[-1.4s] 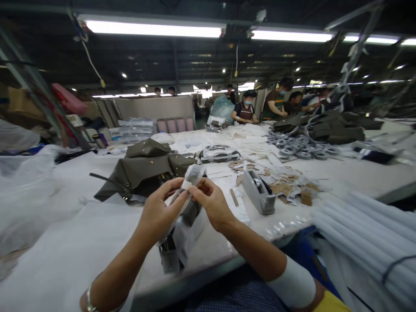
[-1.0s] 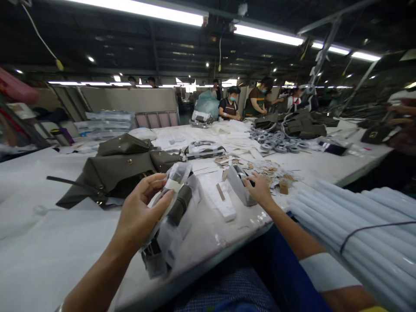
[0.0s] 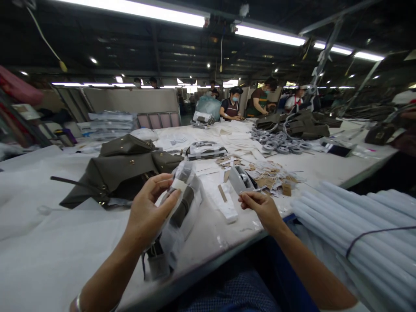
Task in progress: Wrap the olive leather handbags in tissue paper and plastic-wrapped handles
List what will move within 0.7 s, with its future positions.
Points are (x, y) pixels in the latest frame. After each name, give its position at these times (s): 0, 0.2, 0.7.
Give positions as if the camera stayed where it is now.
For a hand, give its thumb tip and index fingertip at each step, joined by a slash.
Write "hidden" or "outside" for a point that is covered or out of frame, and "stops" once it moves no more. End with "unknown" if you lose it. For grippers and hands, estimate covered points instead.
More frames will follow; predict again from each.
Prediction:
piece of clear tape: (239, 198) (206, 200) (182, 190)
left hand: (181, 191)/(171, 177) (182, 192)/(175, 179) (180, 197)/(176, 186)
right hand: (243, 197)/(240, 197) (210, 196)/(207, 198) (185, 190)/(190, 200)

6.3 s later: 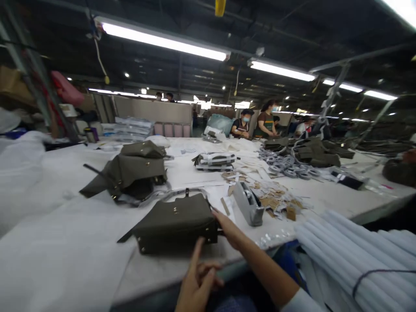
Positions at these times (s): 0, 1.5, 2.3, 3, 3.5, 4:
olive leather handbag: (177, 223) (177, 234) (187, 232) (184, 238) (179, 236) (183, 234)
white tissue paper sheet: hidden hidden (59, 251) (140, 196) (184, 229) (178, 237)
left hand: (207, 262)/(191, 240) (176, 268)/(188, 247) (182, 269)/(186, 247) (181, 270)/(186, 243) (181, 266)/(183, 254) (181, 268)/(183, 247)
right hand: (212, 211)/(207, 208) (196, 271)/(189, 240) (93, 239)/(102, 218) (168, 206)/(161, 208) (187, 236)/(196, 243) (184, 251)/(177, 229)

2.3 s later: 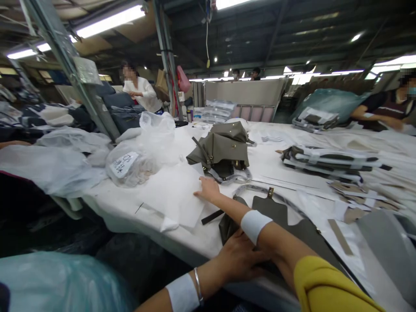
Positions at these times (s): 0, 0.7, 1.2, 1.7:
olive leather handbag: (280, 238) (275, 242) (266, 235) (272, 236)
white tissue paper sheet: (179, 192) (244, 178) (283, 236) (266, 235)
right hand: (194, 194)/(200, 181) (278, 204)/(268, 202) (291, 248)/(298, 262) (275, 257)/(265, 226)

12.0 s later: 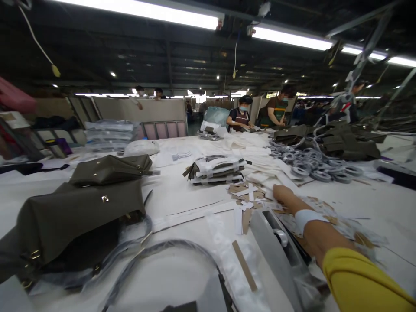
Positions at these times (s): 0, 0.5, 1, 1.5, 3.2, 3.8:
folded white padding strip: (270, 184) (283, 173) outside outside outside outside
right hand: (271, 193)/(274, 190) (292, 176)/(288, 176) outside outside unknown

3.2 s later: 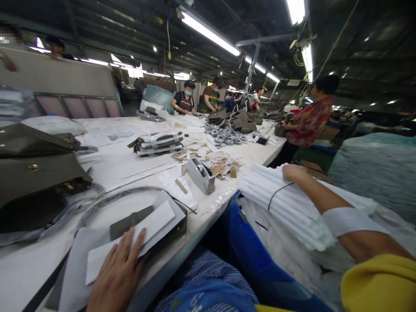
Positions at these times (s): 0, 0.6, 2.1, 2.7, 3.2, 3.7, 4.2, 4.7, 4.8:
olive leather handbag: (124, 243) (132, 235) (133, 237) (135, 239) (119, 243) (101, 233) (96, 232) (90, 234) (88, 234)
white tissue paper sheet: (114, 251) (128, 243) (132, 243) (131, 247) (109, 253) (85, 247) (80, 245) (74, 248) (70, 247)
folded white padding strip: (133, 240) (137, 232) (137, 235) (136, 236) (116, 238) (92, 232) (87, 232) (82, 235) (78, 236)
white foam tube: hidden (151, 284) (150, 250) (163, 243) (155, 231) (132, 219) (131, 215) stops
clear plastic packet with white sheets: (179, 186) (179, 186) (179, 186) (179, 186) (179, 186) (179, 189) (181, 187) (180, 178) (177, 169)
left hand: (143, 257)/(145, 232) (134, 250)/(144, 226) (144, 255)/(150, 230) (143, 252)/(157, 227) (140, 250)/(137, 228) (111, 242)/(104, 220) (112, 239)/(103, 218) (108, 240)/(99, 219) (106, 240)/(96, 220)

